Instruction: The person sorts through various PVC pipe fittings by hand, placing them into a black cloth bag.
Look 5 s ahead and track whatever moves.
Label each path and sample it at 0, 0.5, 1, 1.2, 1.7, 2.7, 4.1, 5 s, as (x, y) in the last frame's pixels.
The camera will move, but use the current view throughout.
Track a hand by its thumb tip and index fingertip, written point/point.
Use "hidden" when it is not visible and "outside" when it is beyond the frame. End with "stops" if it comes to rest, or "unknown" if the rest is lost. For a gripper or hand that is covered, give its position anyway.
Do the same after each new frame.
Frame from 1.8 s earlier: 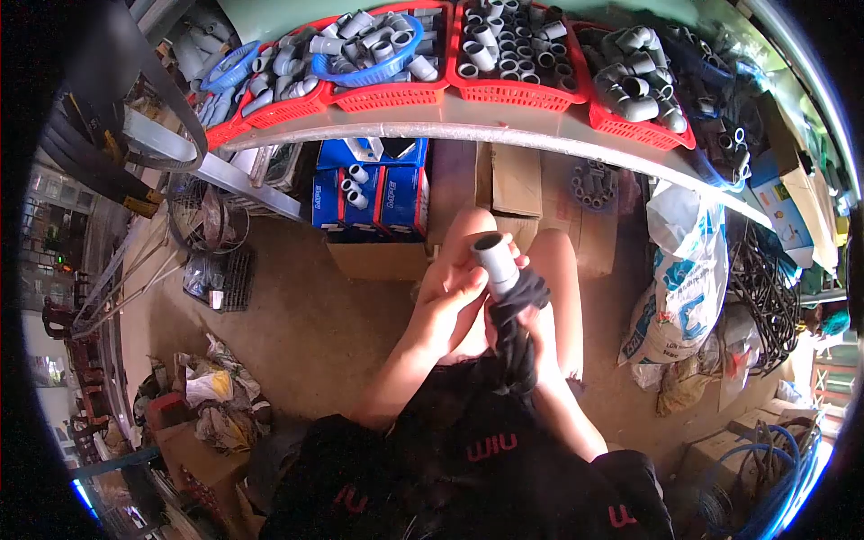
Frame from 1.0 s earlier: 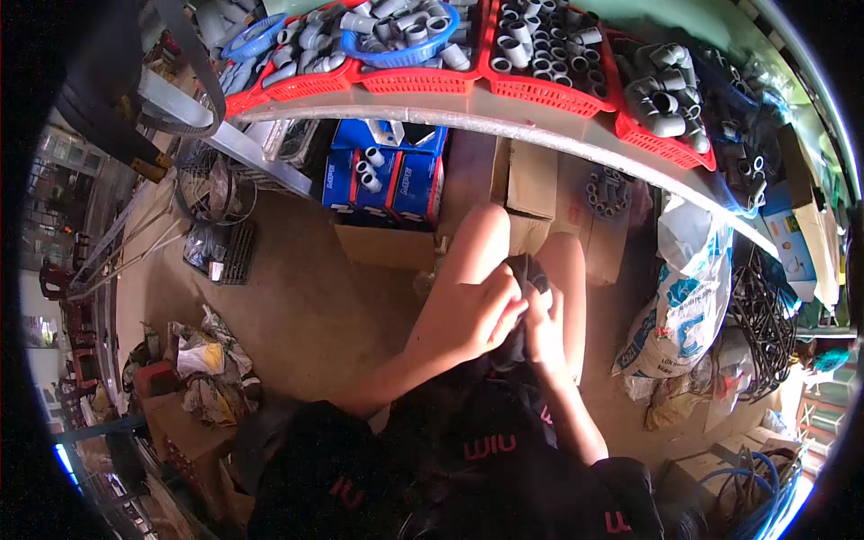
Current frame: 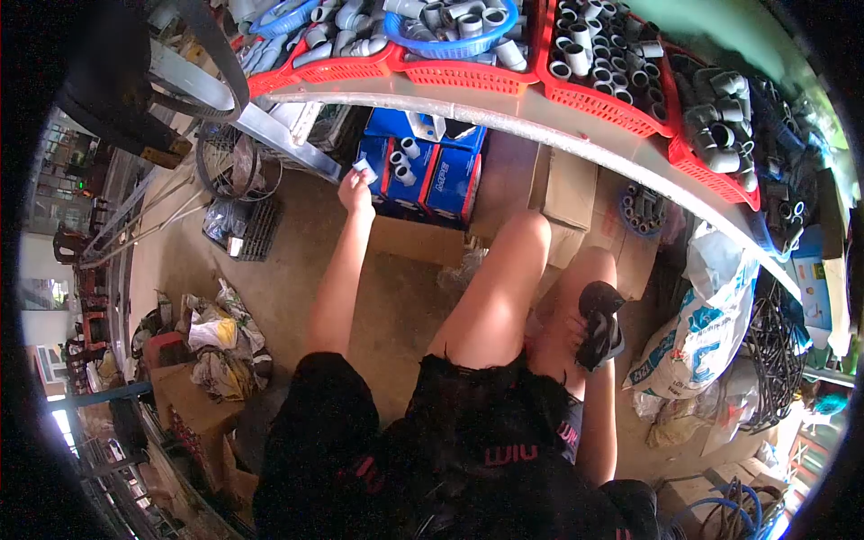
black cloth with pale band: (599, 324) (593, 320) (594, 317) (596, 320) (593, 319) (613, 279) (610, 342) (604, 333)
pair of gray PVC couplings: hidden hidden (405, 2) (413, 8) (397, 12) (590, 277) (551, 327) (514, 317)
left hand: (370, 171)/(363, 166) (368, 158)/(355, 149) (391, 15)/outside (405, 10)/outside (394, 20)/(408, 1) (593, 287)/(609, 266) (591, 365)/(551, 327) (551, 336)/(564, 287)
right hand: (596, 310)/(576, 309) (590, 310)/(576, 311) (591, 308)/(579, 316) (594, 310)/(582, 316) (592, 307)/(581, 313) (622, 261)/(623, 239) (610, 298)/(611, 297) (605, 320)/(625, 296)

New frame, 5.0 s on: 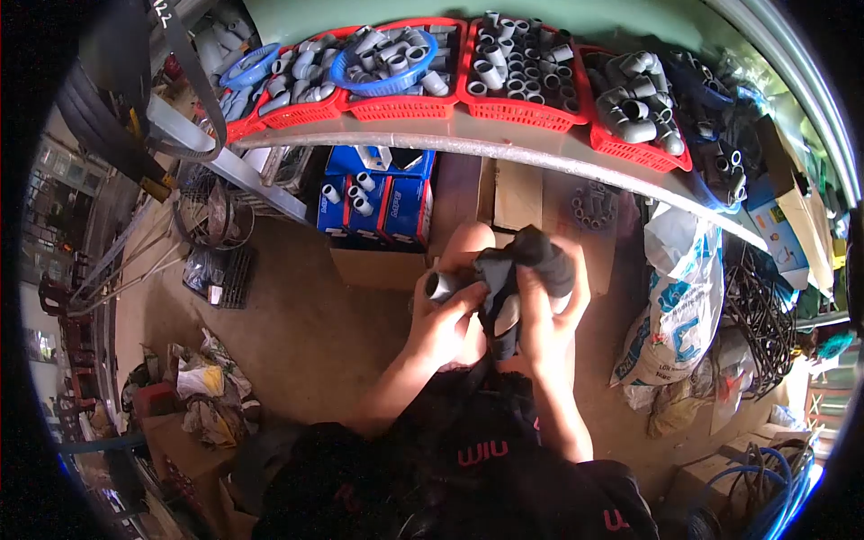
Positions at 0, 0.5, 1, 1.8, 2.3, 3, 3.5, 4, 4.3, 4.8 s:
black cloth with pale band: (524, 281) (491, 281) (543, 281) (516, 278) (518, 292) (504, 269) (510, 290) (532, 285) (483, 313) (465, 317)
pair of gray PVC couplings: (445, 285) (466, 289) (484, 293) (488, 307) (474, 289) hidden hidden (486, 315) (476, 314) (463, 311)
left hand: (477, 293)/(485, 254) (446, 280)/(469, 258) (459, 265)/(491, 248) (468, 286)/(483, 262) (442, 272)/(483, 257) (478, 284)/(500, 271) (486, 288)/(497, 258) (471, 294)/(487, 295) (471, 304)/(487, 295) (463, 291)/(476, 279)
right hand: (521, 269)/(535, 246) (480, 291)/(503, 249) (560, 236)/(540, 241) (504, 267)/(516, 258) (518, 268)/(520, 254) (504, 253)/(509, 237) (492, 287)/(509, 259) (516, 271)/(526, 249) (478, 319)/(485, 285) (460, 322)/(476, 286)

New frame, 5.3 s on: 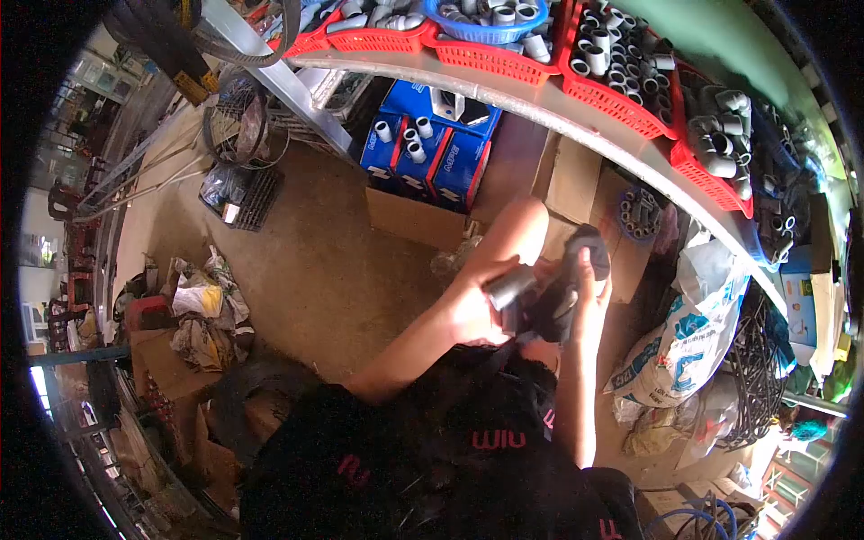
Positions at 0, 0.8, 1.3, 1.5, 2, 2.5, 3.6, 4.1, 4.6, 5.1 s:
black cloth with pale band: (564, 288) (560, 304) (565, 303) (566, 305) (582, 305) (590, 300) (624, 270) (589, 284) (662, 279) (606, 267)
pair of gray PVC couplings: (510, 289) (366, 141) (374, 144) (375, 142) stops
pair of gray PVC couplings: hidden hidden hidden hidden outside outside (549, 281) (550, 284) (550, 287) hidden
left hand: (499, 258)/(525, 266) (379, 143)/(368, 136) (383, 154)/(370, 147) (391, 150)/(376, 142) (415, 145)/(390, 135) outside (585, 298)/(586, 277) (563, 291)/(563, 240) (549, 264)/(580, 261) (571, 280)/(576, 272)
right hand: (584, 252)/(584, 243) (574, 280)/(571, 279) (581, 277)/(572, 280) (581, 281)/(572, 282) (601, 297)/(588, 286) (600, 321)/(602, 287) (619, 291)/(666, 245) (584, 303)/(640, 245) (635, 271)/(660, 244) (608, 281)/(656, 243)

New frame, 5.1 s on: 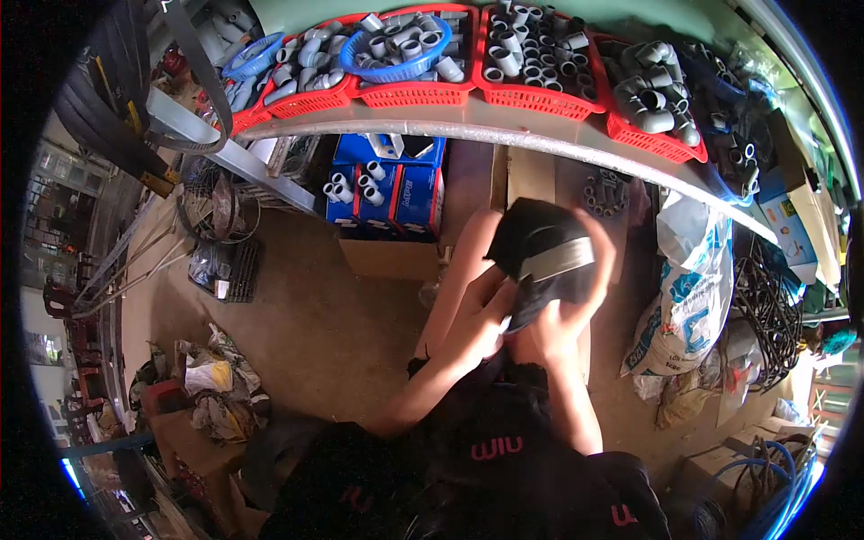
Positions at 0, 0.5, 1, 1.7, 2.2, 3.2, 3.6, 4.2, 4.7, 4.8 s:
black cloth with pale band: (543, 256) (516, 284) (532, 297) (569, 301) (555, 277) (580, 282) (588, 277) stops
pair of gray PVC couplings: hidden hidden hidden hidden hidden (369, 226) (356, 200) (366, 190) (367, 182) (367, 182)
left hand: (515, 279)/(522, 270) (501, 268)/(517, 250) (517, 252)/(534, 242) (518, 268)/(539, 265) (528, 295)/(527, 263) (380, 228)/(371, 221) (366, 203)/(357, 197) (383, 194)/(363, 192) (379, 176)/(344, 174) (374, 144)/(340, 138)
right hand: (548, 270)/(587, 219) (509, 312)/(544, 256) (540, 331)/(578, 261) (563, 323)/(598, 258) (563, 286)/(598, 233) (580, 271)/(583, 261) (590, 260)/(585, 255) (588, 259)/(582, 255) stops

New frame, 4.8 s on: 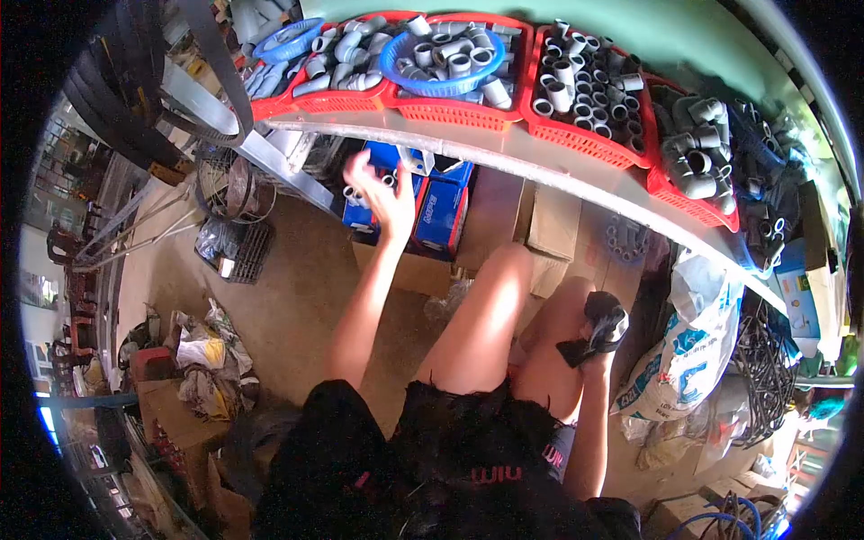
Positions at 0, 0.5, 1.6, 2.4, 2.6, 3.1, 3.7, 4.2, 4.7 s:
black cloth with pale band: (599, 327) (603, 330) (604, 337) (559, 391) (590, 393) (597, 390) (574, 387) (569, 403) (602, 373)
pair of gray PVC fittings: hidden (454, 51) (415, 49) (525, 349) (535, 368) (515, 386) (523, 366) (520, 373) (543, 379)
left hand: (405, 162)/(369, 151) (466, 67)/(465, 40) (417, 57)/(422, 49) (528, 403)/(534, 352) (499, 390)/(526, 360) (547, 409)/(541, 380) (538, 402)/(544, 352) (537, 398)/(535, 371) (559, 419)/(567, 372)
right hand: (599, 314)/(597, 306) (607, 318)/(606, 307) (615, 327)/(603, 321) (529, 378)/(582, 342) (563, 358)/(591, 342) (561, 372)/(581, 351) (556, 372)/(586, 332) (540, 402)/(600, 329) (593, 378)/(609, 342)

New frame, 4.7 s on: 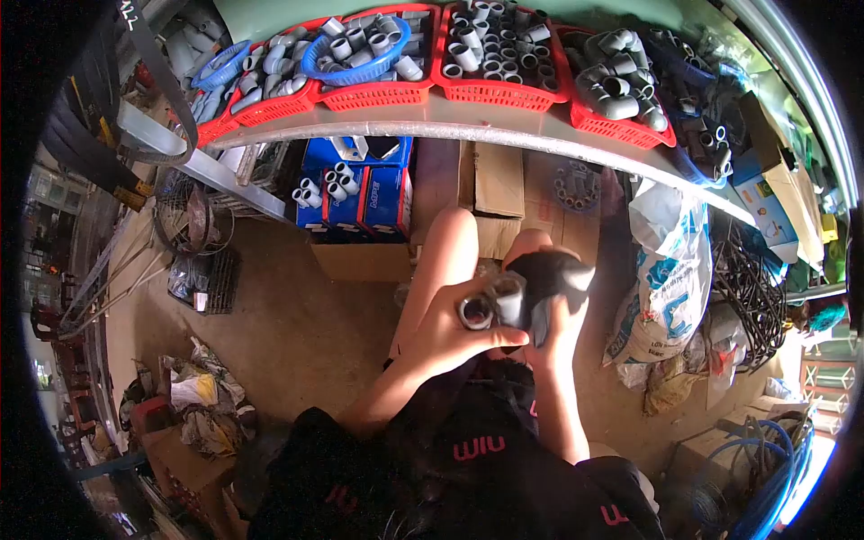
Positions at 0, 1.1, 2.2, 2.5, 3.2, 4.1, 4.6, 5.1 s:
black cloth with pale band: (551, 286) (521, 275) (508, 272) (498, 261) (517, 271) (521, 309) (513, 291) (537, 297)
pair of gray PVC fittings: (491, 304) (465, 284) (448, 277) (453, 291) (448, 271) (463, 343) (457, 298) (341, 214)
left hand: (517, 341)/(516, 295) (500, 300)/(495, 273) (475, 280)/(484, 245) (462, 280)/(470, 254) (471, 280)/(472, 247) (474, 312)/(494, 318) (481, 314)/(477, 290) (351, 212)/(338, 210)
right hand: (542, 292)/(551, 255) (503, 285)/(532, 237) (496, 278)/(514, 233) (501, 256)/(511, 223) (495, 282)/(527, 240) (496, 314)/(536, 276) (497, 300)/(525, 259) (534, 290)/(550, 267)

